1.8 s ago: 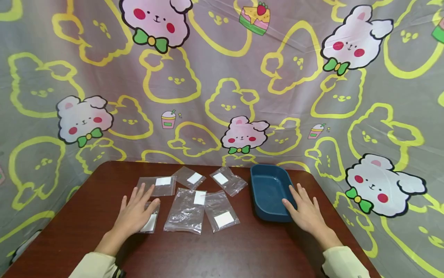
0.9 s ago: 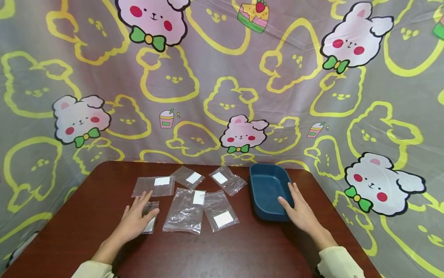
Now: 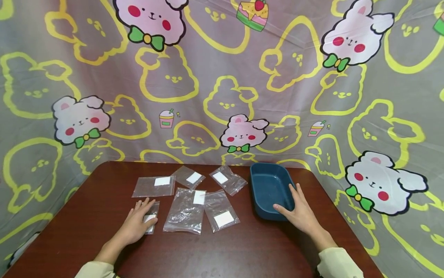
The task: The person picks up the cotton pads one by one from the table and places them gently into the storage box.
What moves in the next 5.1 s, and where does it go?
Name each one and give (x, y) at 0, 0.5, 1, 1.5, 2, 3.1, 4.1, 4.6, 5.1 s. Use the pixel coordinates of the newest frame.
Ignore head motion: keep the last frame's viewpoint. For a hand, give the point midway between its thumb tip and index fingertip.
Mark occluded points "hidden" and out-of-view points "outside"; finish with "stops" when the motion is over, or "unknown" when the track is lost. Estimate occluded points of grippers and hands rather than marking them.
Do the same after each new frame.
small clear bag with cotton pad: (148, 218) (148, 216) (147, 215) (148, 214) (147, 211) (148, 204) (157, 201) (163, 200) (171, 198)
left hand: (155, 211) (154, 211) (152, 211) (152, 210) (149, 206) (151, 196) (159, 192) (165, 191) (174, 190)

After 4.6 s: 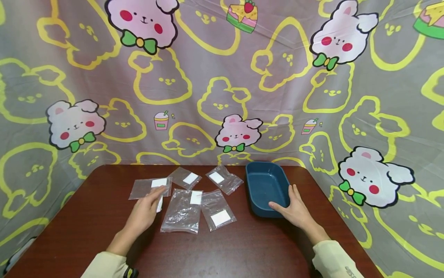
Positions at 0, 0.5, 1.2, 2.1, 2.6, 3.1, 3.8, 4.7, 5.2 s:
small clear bag with cotton pad: (159, 201) (167, 198) (180, 196) (206, 195) (218, 195) (227, 193) (243, 190) (262, 184) (269, 183)
left hand: (162, 192) (171, 191) (183, 188) (211, 188) (223, 188) (230, 187) (248, 185) (266, 180) (274, 180)

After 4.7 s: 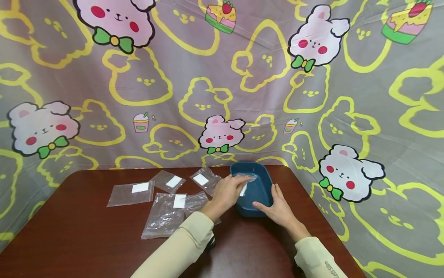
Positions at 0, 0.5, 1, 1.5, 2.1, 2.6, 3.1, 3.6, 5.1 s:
small clear bag with cotton pad: (244, 185) (252, 184) (255, 183) (257, 181) (254, 194) (244, 198) stops
left hand: (249, 180) (257, 180) (259, 180) (262, 179) (262, 179) (259, 181) (246, 185) (215, 188) (174, 200)

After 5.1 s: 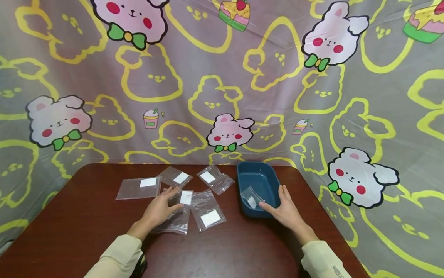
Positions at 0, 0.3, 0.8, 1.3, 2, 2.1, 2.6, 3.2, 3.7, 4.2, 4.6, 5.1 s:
large clear bag with cotton pad: (175, 215) (175, 215) (173, 210) (173, 210) (173, 207) (173, 207) (173, 206) (172, 198) (170, 191) (173, 182) (173, 176) (177, 175)
left hand: (181, 197) (181, 199) (180, 203) (180, 204) (178, 203) (178, 202) (177, 200) (177, 193) (174, 185) (177, 175) (178, 169) (182, 167)

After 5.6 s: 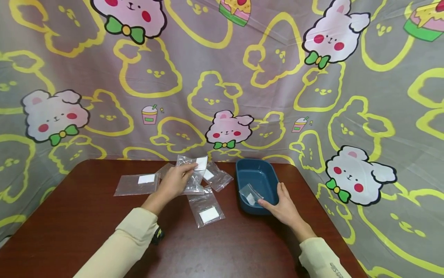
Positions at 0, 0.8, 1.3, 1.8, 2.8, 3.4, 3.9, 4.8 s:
large clear bag with cotton pad: (191, 175) (223, 176) (243, 174) (254, 176) (260, 179) (251, 190) stops
left hand: (195, 167) (227, 169) (249, 168) (260, 170) (266, 175) (263, 178) (257, 178) (225, 185)

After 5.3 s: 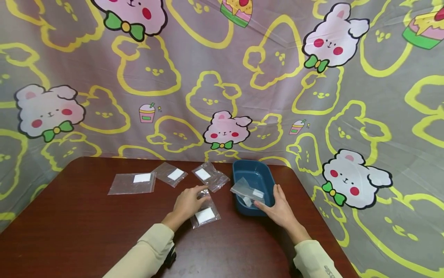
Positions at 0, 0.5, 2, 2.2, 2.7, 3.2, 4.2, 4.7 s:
medium clear bag with cotton pad: (203, 208) (203, 208) (204, 211) (204, 211) (205, 212) (202, 209) (196, 186) (190, 179)
left hand: (209, 193) (207, 203) (202, 203) (202, 203) (203, 202) (201, 195) (194, 166) (190, 159)

